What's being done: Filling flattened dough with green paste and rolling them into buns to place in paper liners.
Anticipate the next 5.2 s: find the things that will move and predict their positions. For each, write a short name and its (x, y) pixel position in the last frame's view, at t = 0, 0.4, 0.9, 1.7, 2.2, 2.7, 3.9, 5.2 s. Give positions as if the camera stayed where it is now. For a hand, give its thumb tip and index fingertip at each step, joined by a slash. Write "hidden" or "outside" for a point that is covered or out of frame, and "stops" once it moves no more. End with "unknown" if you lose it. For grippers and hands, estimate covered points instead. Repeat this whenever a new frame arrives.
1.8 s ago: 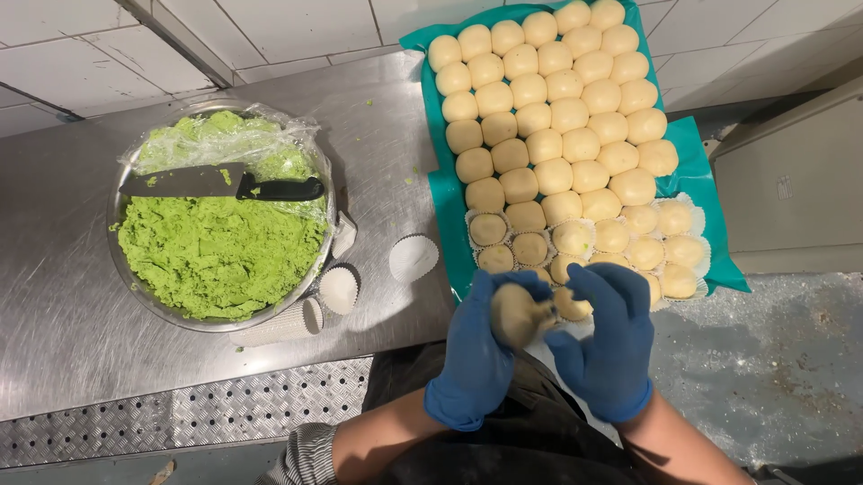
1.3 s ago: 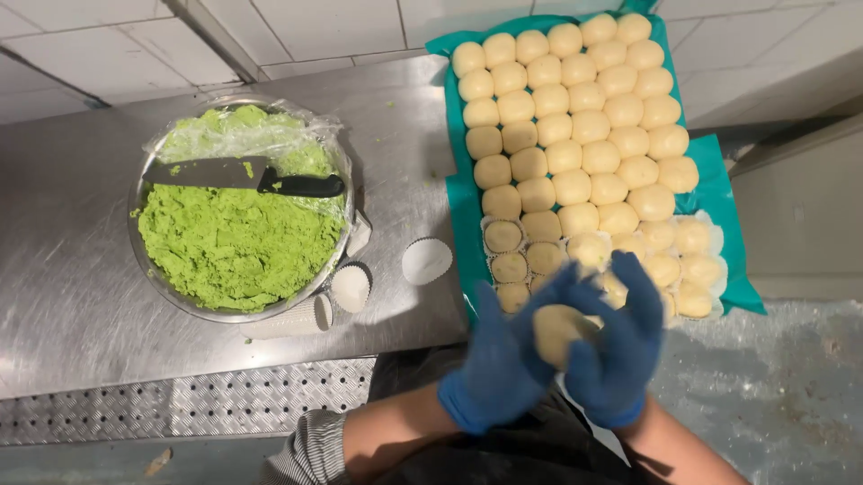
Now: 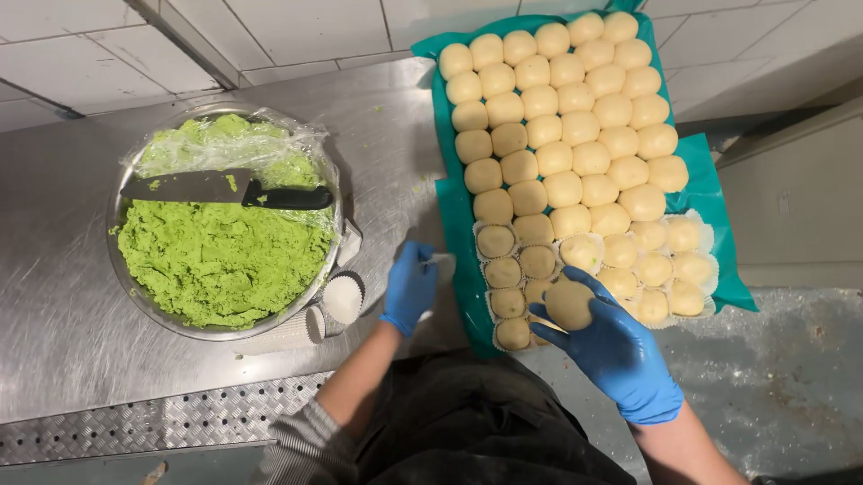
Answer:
filled dough bun: (569, 304) (537, 291) (545, 301) (690, 205) (678, 208) stops
white paper liner: (440, 267) (512, 318) (551, 311) (699, 190) (687, 196) stops
pale dough piece: (642, 202) (642, 202) (642, 202) (642, 202) (642, 202) (628, 204) (638, 199) (567, 322)
left hand: (435, 261)/(431, 253) (497, 291)/(518, 281) (534, 305)/(541, 269) (464, 306)/(476, 284) (460, 310)/(474, 290) (464, 312)/(475, 291) (451, 311)/(466, 291) (546, 327)/(540, 287)
right hand: (597, 302)/(562, 271) (540, 315)/(540, 291) (547, 324)/(564, 270) (685, 204)/(688, 192) (674, 208)/(687, 195) (629, 226)/(625, 197) (641, 199)/(639, 185) (575, 318)/(568, 296)

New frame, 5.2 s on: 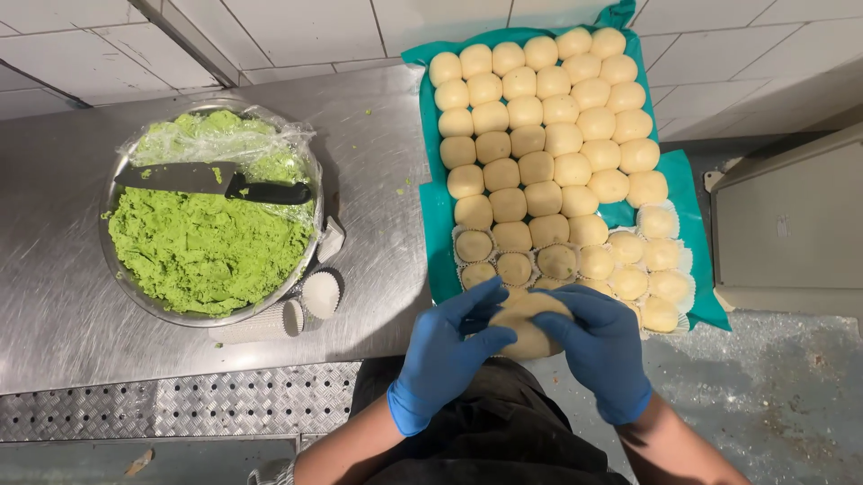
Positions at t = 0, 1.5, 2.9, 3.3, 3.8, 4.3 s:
pale dough piece: (529, 325) (519, 356) (208, 355) (160, 333) (156, 325) (113, 326)
lump of green paste: hidden hidden hidden hidden (223, 275) (113, 325)
left hand: (509, 329)/(506, 290) (493, 357)/(495, 336) (178, 376)/(189, 337) (114, 329)/(170, 306) (99, 331)/(153, 302) (60, 328)/(120, 295)
right hand: (542, 324)/(538, 302) (512, 366)/(519, 321) (220, 349)/(213, 338) (220, 289)/(206, 256) (226, 293)/(218, 268) (139, 342)/(120, 313)

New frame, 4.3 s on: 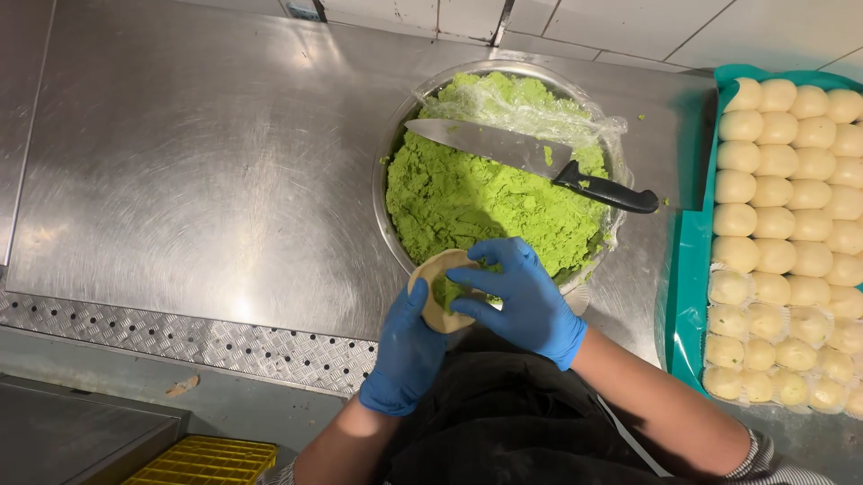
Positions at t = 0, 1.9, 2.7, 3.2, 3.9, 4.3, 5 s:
pale dough piece: (446, 290) (397, 285) (409, 286) (429, 269) (460, 269) (484, 294) (669, 356)
black-handled knife: (537, 159) (644, 225) (531, 147) stops
lump of green paste: (449, 288) (401, 287) (413, 288) (427, 270) (453, 270) (481, 293) (669, 349)
pinch of green paste: hidden hidden hidden (447, 269) (467, 267) hidden hidden
left hand: (412, 279)/(454, 256) (357, 274)/(392, 258) (370, 271)/(414, 252) (401, 258)/(435, 238) (449, 263)/(468, 234) (469, 286)/(489, 259) (695, 364)/(696, 337)
right hand: (462, 313)/(457, 277) (724, 237)/(716, 203) (471, 237)/(468, 218) (452, 293)/(455, 258) (481, 296)/(472, 269) (550, 305)/(540, 267) (714, 369)/(713, 361)

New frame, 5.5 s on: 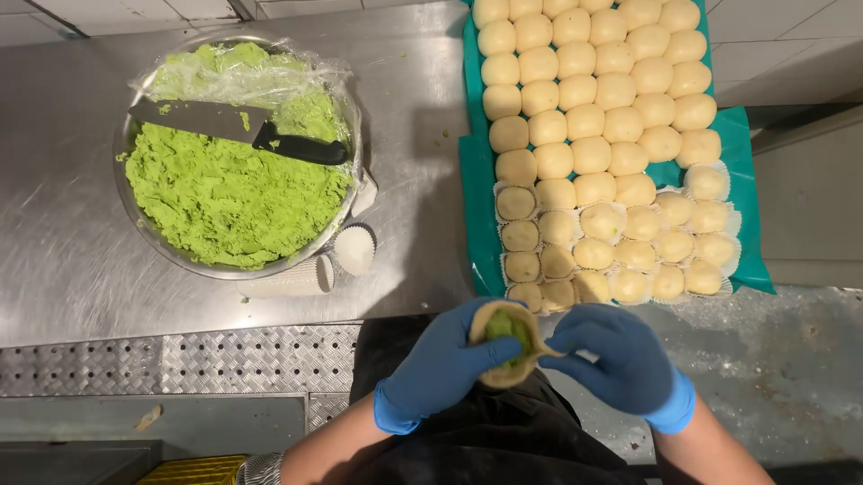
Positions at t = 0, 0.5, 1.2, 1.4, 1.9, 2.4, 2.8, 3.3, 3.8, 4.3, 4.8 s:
pale dough piece: (506, 344) (545, 355) (558, 386) (558, 371) (548, 338) (570, 351) (570, 380) (572, 344) (579, 379) (566, 346) (574, 373)
lump of green paste: (506, 335) (548, 350) (563, 390) (564, 371) (555, 346) (569, 344) (563, 391) (572, 340) (572, 390) (571, 379) (570, 368)
left hand: (513, 347)/(528, 318) (559, 351)/(573, 329) (583, 383)/(594, 357) (564, 355)/(582, 328) (563, 328)/(570, 303) (590, 359)/(608, 333) (587, 374)/(609, 361) (578, 345)/(604, 310) (588, 379)/(604, 325) (571, 339)/(593, 308) (584, 353)/(605, 330)
right hand: (547, 362)/(559, 343) (582, 346)/(583, 339) (578, 392)/(572, 348) (591, 355)/(591, 347) (587, 354)/(593, 344) (599, 348)/(602, 342) (591, 392)/(593, 356) (602, 352)/(604, 338) (592, 389)/(590, 348) (594, 358)/(594, 341) (590, 386)/(593, 351)

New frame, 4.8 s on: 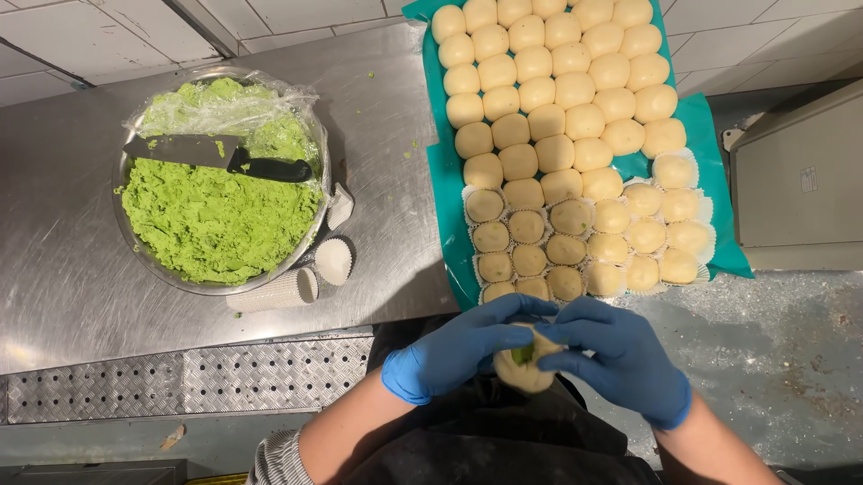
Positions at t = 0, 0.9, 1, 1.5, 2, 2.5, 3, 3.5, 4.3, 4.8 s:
pale dough piece: (526, 358) (533, 342) (536, 330) (521, 362) (527, 354) (555, 351) (544, 350) (536, 340) (555, 324) (526, 316)
lump of green paste: (522, 353) (537, 334) hidden hidden hidden hidden hidden hidden hidden hidden
left hand: (527, 337)/(555, 315) (518, 332)/(545, 298) (522, 325)/(542, 291) (499, 325)/(547, 338) (483, 264)/(577, 263) (477, 281)/(551, 244) (482, 282)/(554, 261) (496, 275)/(582, 278) (592, 362)/(565, 274) (518, 284)/(566, 290)
right hand: (546, 371)/(547, 337) (551, 351)/(563, 337) (556, 342)/(574, 339) (539, 398)/(551, 363) (542, 369)/(557, 350) (575, 341)/(580, 347) (556, 348)/(568, 338) (541, 346)/(558, 330) (610, 312)/(587, 315) (730, 317)/(657, 308)

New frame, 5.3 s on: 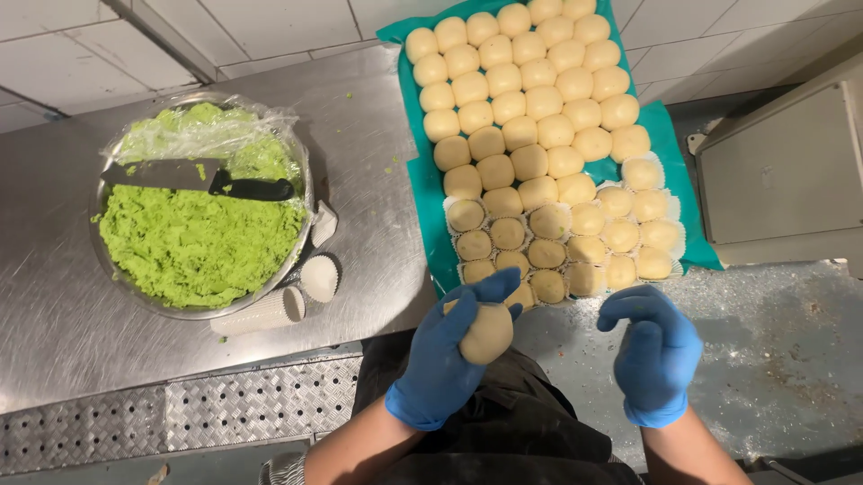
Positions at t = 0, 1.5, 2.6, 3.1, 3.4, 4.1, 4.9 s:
pale dough piece: (484, 331) (487, 329) (516, 364) (497, 364) (493, 357) (508, 324) (459, 349)
left hand: (466, 292)/(499, 283) (491, 315)/(508, 291) (487, 316)/(532, 290) (475, 306)/(535, 294) (473, 297)/(527, 303) (400, 280)/(517, 270) (398, 271)/(446, 248)
right hand: (647, 319)/(614, 313) (586, 367)/(570, 300) (515, 367)/(526, 336) (501, 363)/(516, 339) (492, 345)/(501, 329) (479, 351)/(486, 314) (441, 360)/(438, 329)

